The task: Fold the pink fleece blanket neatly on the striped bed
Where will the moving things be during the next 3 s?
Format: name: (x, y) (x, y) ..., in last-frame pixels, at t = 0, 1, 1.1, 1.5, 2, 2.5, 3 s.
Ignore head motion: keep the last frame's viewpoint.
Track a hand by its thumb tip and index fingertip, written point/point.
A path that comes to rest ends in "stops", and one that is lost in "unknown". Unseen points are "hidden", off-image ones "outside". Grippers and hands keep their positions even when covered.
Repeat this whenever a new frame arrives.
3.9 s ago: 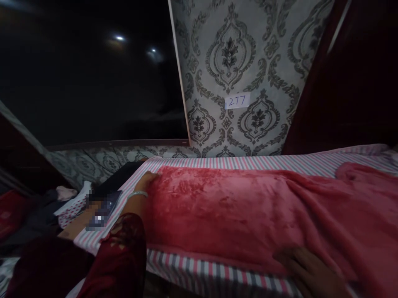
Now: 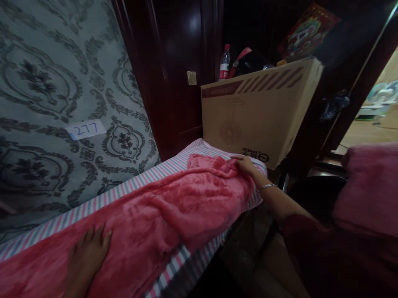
pink fleece blanket: (146, 228) (79, 284) (79, 286) (77, 285) (88, 271) (85, 272) (80, 283)
right hand: (236, 162)/(231, 157) (139, 279)/(126, 282) (144, 274)/(135, 272) (187, 200)/(183, 202) (195, 181)/(190, 180) (190, 184)/(184, 185) (190, 182)/(183, 182)

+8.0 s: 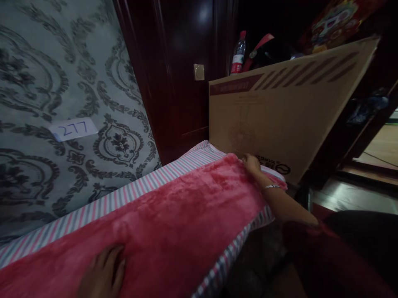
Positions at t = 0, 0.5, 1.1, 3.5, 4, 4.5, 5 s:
pink fleece blanket: (159, 232) (180, 224) (180, 211) (179, 210) (176, 209) (168, 213) (172, 214)
left hand: (119, 259)/(122, 252) (128, 204)/(128, 202) (131, 187)/(129, 191) unknown
right hand: (243, 159)/(241, 156) (229, 153)/(231, 155) (225, 147)/(224, 146) (214, 151)/(217, 151) (225, 154)/(227, 153) (249, 166)/(252, 166) (253, 167)/(255, 169)

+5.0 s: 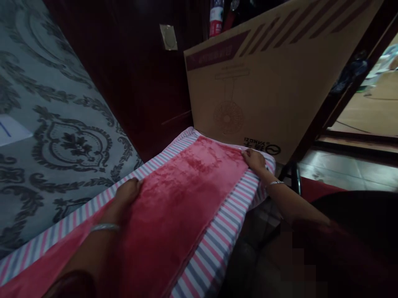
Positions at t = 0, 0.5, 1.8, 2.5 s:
pink fleece blanket: (159, 219) (180, 206) (201, 191) (200, 192)
left hand: (141, 181)/(139, 187) (172, 156)/(170, 158) (200, 140)/(195, 142) (195, 140)/(191, 137)

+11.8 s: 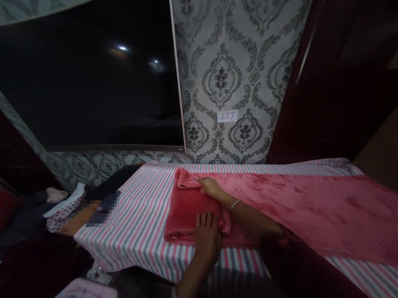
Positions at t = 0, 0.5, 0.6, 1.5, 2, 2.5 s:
pink fleece blanket: (274, 205) (284, 207) (286, 206) (297, 210) (296, 211) (290, 210)
left hand: (215, 229)/(217, 216) (226, 237)/(232, 220) (224, 235)/(231, 221) (248, 237)/(254, 224) (207, 218)/(205, 203) (207, 220)/(206, 204)
right hand: (202, 187)/(196, 182) (223, 177)/(224, 179) (222, 180)/(223, 180) (234, 188)/(231, 184) (235, 188)/(237, 191) (226, 177)/(222, 169)

